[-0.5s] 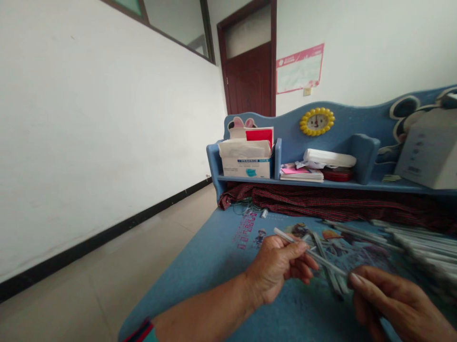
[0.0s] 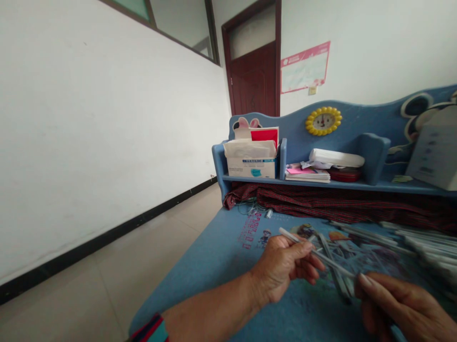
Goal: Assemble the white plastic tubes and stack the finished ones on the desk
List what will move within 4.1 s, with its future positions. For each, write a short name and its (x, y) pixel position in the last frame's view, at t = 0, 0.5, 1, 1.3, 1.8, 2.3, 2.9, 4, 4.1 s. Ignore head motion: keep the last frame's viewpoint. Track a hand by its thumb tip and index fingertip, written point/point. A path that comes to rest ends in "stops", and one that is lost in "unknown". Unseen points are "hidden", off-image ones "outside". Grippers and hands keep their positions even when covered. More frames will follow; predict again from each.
translucent white pen tube: (317, 253) (316, 252) (315, 245) (315, 245) (312, 240) (310, 237) (294, 224) (291, 229) (292, 229)
left hand: (314, 244)/(313, 252) (313, 241)/(312, 250) (314, 238)/(313, 246) (315, 237)/(314, 245) (305, 231)/(307, 238) (301, 229)/(304, 235) (288, 216)/(290, 221) (292, 223)/(292, 230) (292, 223)/(292, 230)

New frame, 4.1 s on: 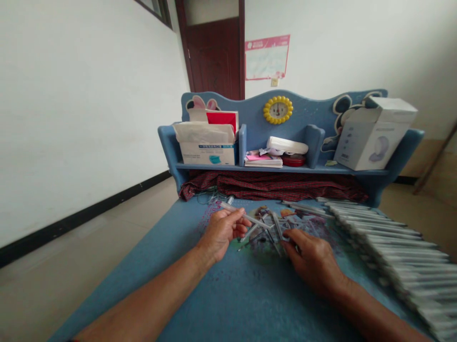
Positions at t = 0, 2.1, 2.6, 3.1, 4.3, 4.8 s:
translucent white pen tube: (246, 217) hidden hidden hidden (260, 255) (253, 256)
grey-white plastic tube: (278, 232) (278, 232) (278, 232) (281, 233) (302, 233) (302, 233)

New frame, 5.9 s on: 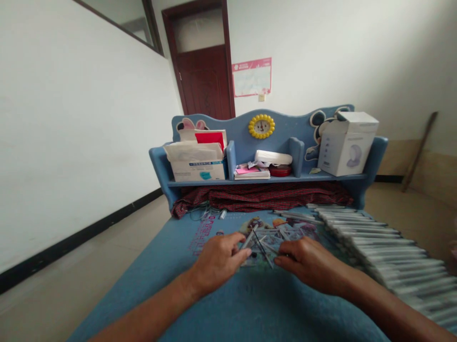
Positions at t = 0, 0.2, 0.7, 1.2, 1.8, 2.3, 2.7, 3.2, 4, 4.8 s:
thin pen refill: (275, 252) (262, 239) (254, 225) (254, 225) (254, 225) (254, 224) (254, 224) (254, 225) (254, 225) (281, 213)
left hand: (249, 252)/(248, 249) (260, 232)/(259, 236) (238, 219)/(234, 222) (239, 220)/(235, 223) (239, 220)/(236, 224) (239, 220)/(236, 224) (240, 221)/(236, 225) (240, 221)/(236, 225) (238, 219)/(235, 224) (222, 213)/(219, 216)
right hand: (278, 259)/(291, 271) (264, 244)/(272, 253) (272, 226)/(283, 240) (271, 224)/(277, 237) (269, 225)/(274, 234) (269, 224)/(272, 234) (269, 225)/(271, 231) (269, 227)/(273, 229) (275, 233)/(276, 228) (296, 214)/(298, 208)

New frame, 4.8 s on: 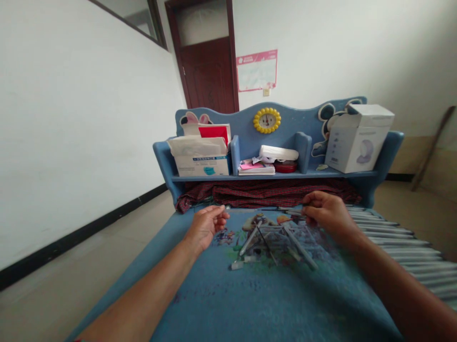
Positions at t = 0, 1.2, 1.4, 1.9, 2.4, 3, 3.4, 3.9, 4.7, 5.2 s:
white pen tube with dark tip: hidden hidden hidden (292, 215) (296, 210) (260, 215) (245, 216) (234, 218) stops
left hand: (226, 208)/(223, 212) (241, 233)/(236, 240) (240, 231)/(236, 239) (239, 230)/(236, 237) (240, 226)/(237, 235) (244, 216)/(255, 228) (233, 208)/(235, 211) (234, 209)/(236, 216) stops
right hand: (302, 210)/(304, 205) (287, 223)/(286, 226) (289, 213)/(292, 209) (289, 220)/(290, 213) (290, 213)/(291, 212) (264, 217)/(267, 213) (260, 227)/(257, 229) (252, 237)/(258, 252) (252, 241)/(258, 250) (255, 240)/(259, 253)

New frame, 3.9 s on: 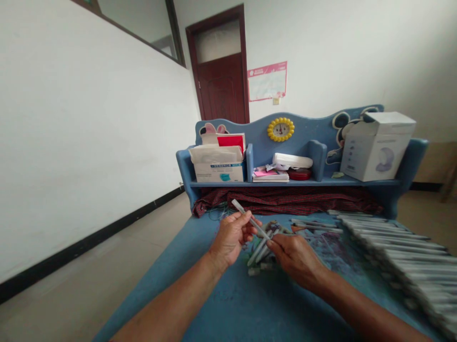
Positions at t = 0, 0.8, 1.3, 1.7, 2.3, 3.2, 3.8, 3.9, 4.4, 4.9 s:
right hand: (270, 241)/(275, 257) (269, 245)/(275, 255) (273, 244)/(277, 257) (273, 240)/(277, 258) (272, 243)/(275, 247) (274, 235)/(277, 250) (273, 238)/(275, 250) (273, 239)/(274, 246) (290, 247)/(288, 245) (282, 249)/(284, 257)

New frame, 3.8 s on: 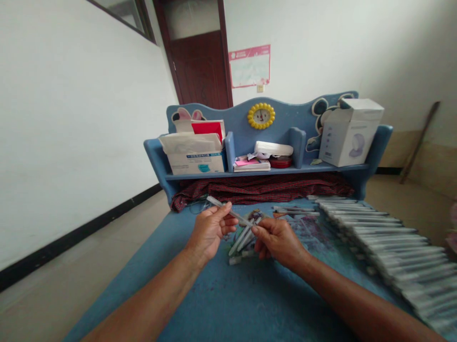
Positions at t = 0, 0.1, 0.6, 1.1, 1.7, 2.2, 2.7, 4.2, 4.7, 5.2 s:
white pen tube with dark tip: (231, 212) (230, 211) (229, 213) (232, 215) (221, 210) (223, 218) (238, 217) hidden hidden hidden
left hand: (231, 205)/(229, 210) (229, 204)/(228, 210) (230, 207)/(227, 212) (232, 207)/(230, 212) (222, 203)/(220, 208) (231, 210)/(225, 218) (236, 204)/(237, 211) (233, 213)/(227, 221) (234, 215)/(225, 224) (230, 215)/(224, 225)
right hand: (252, 229)/(254, 241) (252, 230)/(254, 237) (270, 235)/(268, 234) (262, 238)/(264, 246) (275, 239)/(282, 242) (281, 220)/(284, 227) (246, 236)/(250, 248) (272, 231)/(275, 231) (296, 210)/(297, 210) (293, 215)/(295, 209)

